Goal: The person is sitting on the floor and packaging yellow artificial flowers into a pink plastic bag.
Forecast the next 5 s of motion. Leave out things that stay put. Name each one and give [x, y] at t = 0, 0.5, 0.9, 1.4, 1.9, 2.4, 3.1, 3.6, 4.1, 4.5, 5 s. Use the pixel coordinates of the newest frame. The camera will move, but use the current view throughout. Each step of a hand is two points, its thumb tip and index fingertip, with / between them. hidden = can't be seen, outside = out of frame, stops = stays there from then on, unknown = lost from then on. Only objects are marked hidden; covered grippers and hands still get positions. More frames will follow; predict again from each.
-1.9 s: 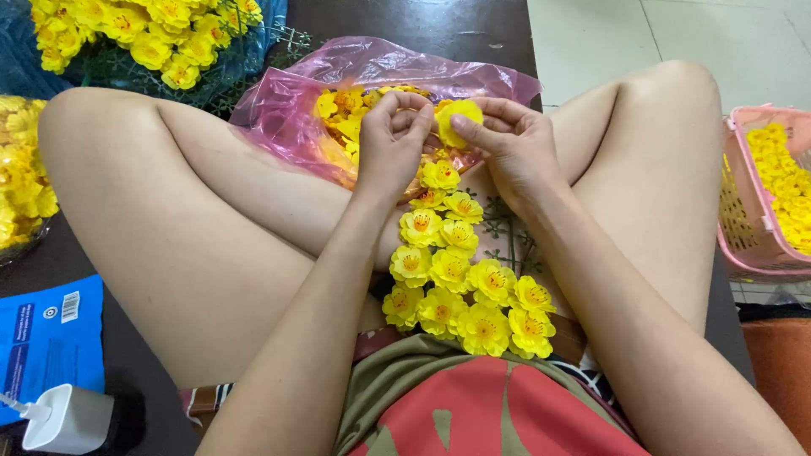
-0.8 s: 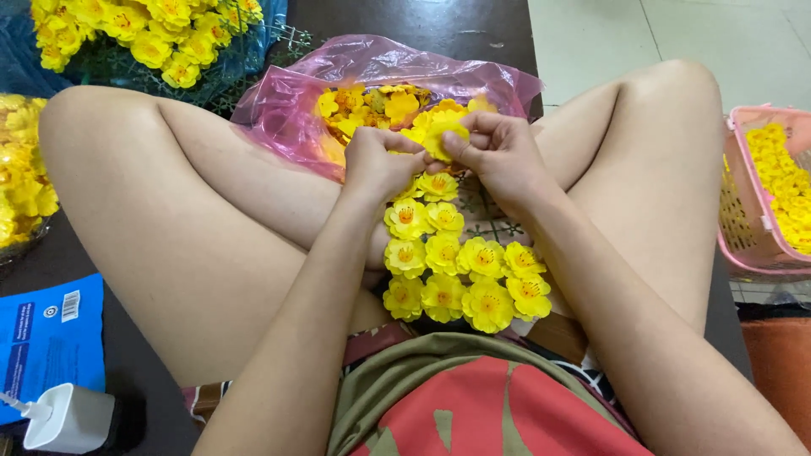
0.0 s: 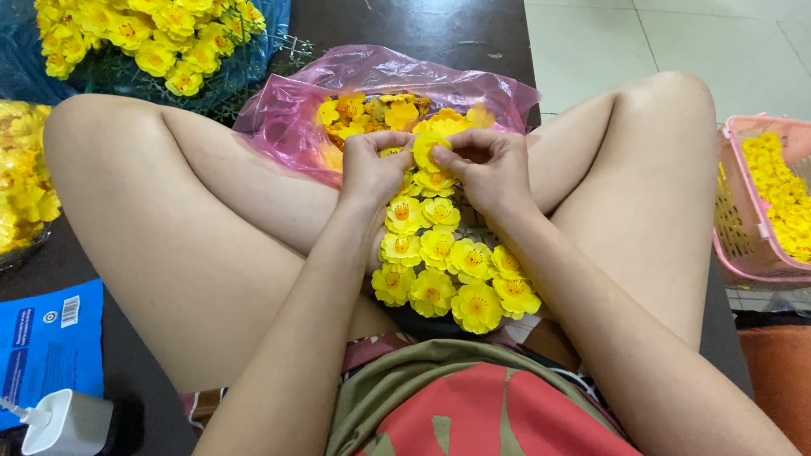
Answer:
green plastic sprig with yellow blossoms: [447, 248] [447, 250] [446, 249] [446, 248] [445, 261] stops
yellow layered fabric blossom: [432, 149] [432, 154] [436, 158] [432, 159] [435, 162] [443, 193] [444, 185] stops
small yellow flower center petal: hidden hidden hidden hidden hidden hidden hidden hidden hidden [445, 121] [423, 137]
left hand: [417, 150]/[416, 137] [415, 148]/[421, 140] [421, 157]/[426, 145] [417, 161]/[425, 149] [420, 166]/[424, 157] [418, 191]/[422, 193] [350, 145]/[347, 137] [381, 121]/[379, 115] [409, 125]/[413, 122] [400, 119]/[388, 118] [416, 128]/[417, 121]
right hand: [432, 154]/[441, 145] [436, 153]/[442, 151] [440, 157]/[447, 156] [434, 158]/[444, 157] [432, 138]/[442, 133] [374, 151]/[369, 143] [405, 124]/[408, 111] [449, 121]/[447, 114] [431, 139]/[431, 138] [450, 125]/[442, 112] [418, 145]/[432, 130]

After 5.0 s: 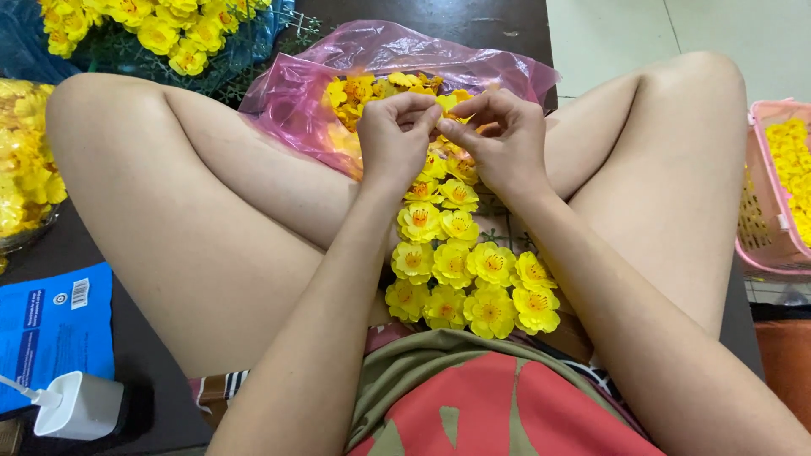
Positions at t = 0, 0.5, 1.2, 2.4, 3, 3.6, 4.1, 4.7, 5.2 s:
small yellow flower center petal: [442, 119] [446, 117] [491, 95] [465, 102] [467, 108] [481, 108] stops
left hand: [435, 109]/[436, 102] [437, 114]/[447, 105] [368, 113]/[374, 93] [434, 118]/[426, 114] [432, 115]/[436, 118] [440, 119]/[440, 106] [451, 123]/[452, 114] [435, 126]/[444, 126] [448, 104]/[453, 124]
right hand: [437, 128]/[453, 111] [436, 129]/[455, 118] [477, 102]/[480, 95] [450, 140]/[462, 92] [445, 146]/[463, 96] [461, 123]/[472, 97] [463, 125]/[476, 98] stops

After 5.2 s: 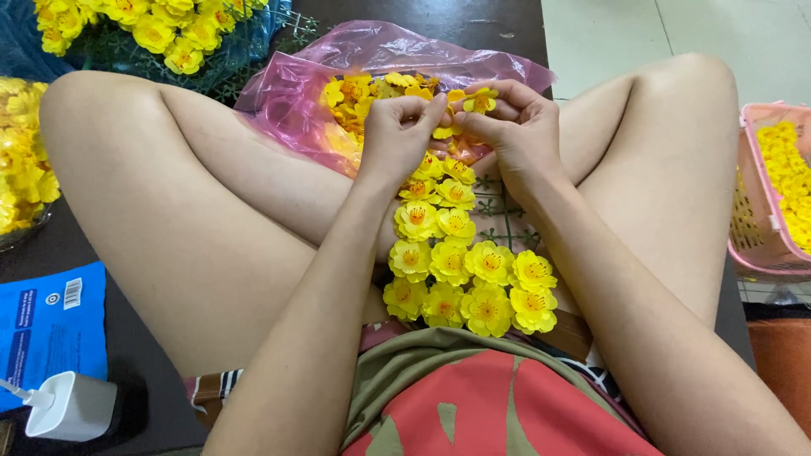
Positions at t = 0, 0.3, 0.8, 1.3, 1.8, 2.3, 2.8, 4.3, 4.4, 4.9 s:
small yellow flower center petal: [480, 100] [481, 99] [483, 100] [485, 101] [492, 102] [479, 79] [479, 98] [451, 103] [453, 103] [471, 104]
yellow fabric petal layer: [447, 117] [448, 117] [448, 118] [455, 115] [445, 119] [420, 115] [446, 109] [450, 106] [452, 106] [469, 107]
left hand: [444, 101]/[449, 121] [447, 105]/[449, 121] [446, 98]/[452, 123] [449, 120]/[454, 130] [417, 106]/[433, 114] [391, 94]/[404, 104] [445, 107]/[451, 100] [438, 104]/[446, 90] [441, 112]/[456, 94] [421, 105]/[411, 71]
right hand: [464, 118]/[471, 92] [466, 115]/[472, 89] [465, 113]/[471, 91] [463, 116]/[477, 96] [475, 115]/[486, 100] [441, 121]/[471, 66] [459, 110]/[472, 92] [442, 117]/[459, 108] [451, 108]/[468, 107] [462, 104]/[462, 95]

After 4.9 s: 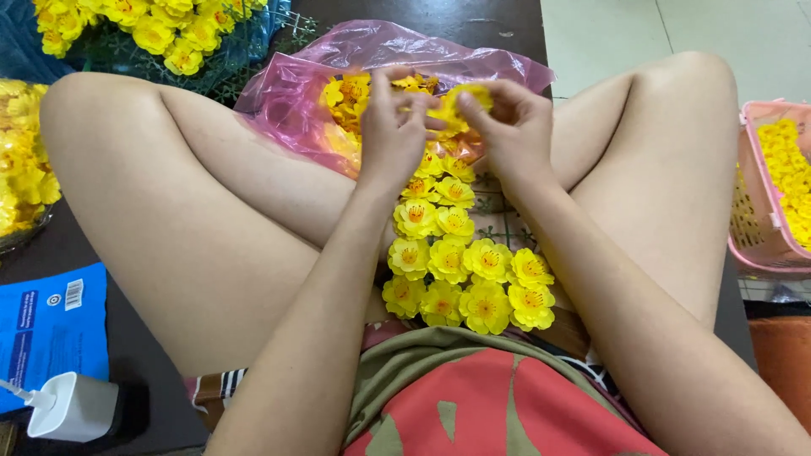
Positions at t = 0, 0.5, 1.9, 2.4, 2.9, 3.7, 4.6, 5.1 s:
small yellow flower center petal: [470, 103] [493, 90] [499, 78] [493, 79] [466, 98] [450, 103] [451, 103] [459, 105]
yellow fabric petal layer: [469, 105] [493, 92] [499, 79] [493, 80] [466, 99] hidden hidden hidden
yellow fabric petal layer: hidden hidden [455, 114] [454, 113] [432, 102] [448, 107] [449, 105] [457, 108]
left hand: [420, 104]/[410, 70] [431, 128]/[433, 127] [457, 128]/[441, 102] [440, 90]/[445, 105] [428, 106]/[425, 100] [438, 96]/[441, 92] stops
right hand: [461, 102]/[462, 93] [490, 90]/[494, 83] [478, 110]/[503, 67] [468, 103]/[490, 69] [453, 116]/[463, 79] [435, 126]/[456, 101] [436, 125]/[457, 110] [447, 116]/[475, 79]

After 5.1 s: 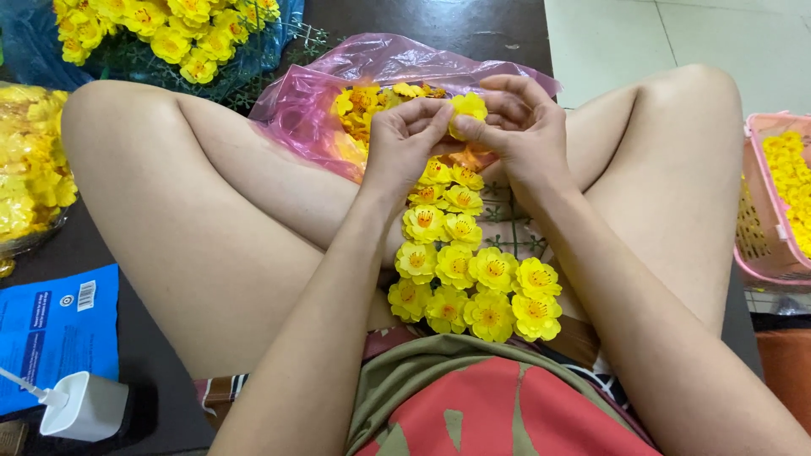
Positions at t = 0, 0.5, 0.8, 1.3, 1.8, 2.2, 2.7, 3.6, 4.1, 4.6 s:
green plastic sprig with yellow blossoms: [464, 260] [464, 260] [467, 259] [474, 244] [474, 247] [472, 245] [469, 244] stops
small yellow flower center petal: [468, 114] [531, 106] [537, 122] [491, 146] [479, 164] [472, 165] stops
left hand: [447, 108]/[454, 105] [478, 152]/[483, 160] [478, 192]/[474, 178] [470, 165]/[466, 156] [462, 159]/[463, 152] [464, 152]/[464, 146] [452, 154]/[463, 144] [450, 154]/[462, 145] [443, 162]/[461, 147] [450, 160]/[459, 146]
right hand: [456, 124]/[484, 89] [530, 111]/[532, 103] [528, 121]/[531, 113] [485, 156]/[491, 132] [482, 172]/[491, 156] [475, 171]/[486, 155] [471, 162]/[480, 145] stops

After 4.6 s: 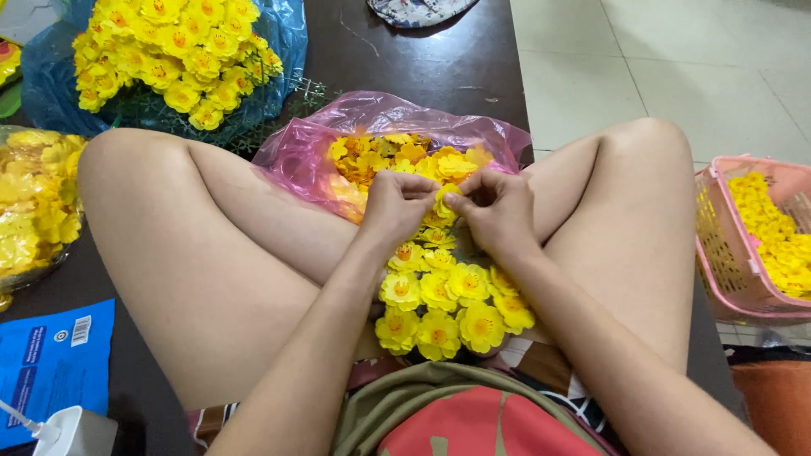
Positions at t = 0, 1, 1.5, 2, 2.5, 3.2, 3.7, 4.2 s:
small yellow flower center petal: [447, 201] [453, 209] [456, 212] [464, 212] stops
left hand: [432, 199]/[439, 187] [434, 204]/[434, 204] [432, 208]/[436, 207] [384, 167]/[387, 166] [401, 159]/[398, 156] [421, 161]/[410, 158] [428, 166]/[425, 156] [428, 149]/[432, 162]
right hand: [453, 202]/[460, 192] [371, 188]/[371, 181] [369, 177]/[378, 170] [475, 142]/[469, 163] [474, 163]/[469, 155] [458, 162]/[448, 151] [438, 176]/[441, 163] [439, 166]/[440, 153]

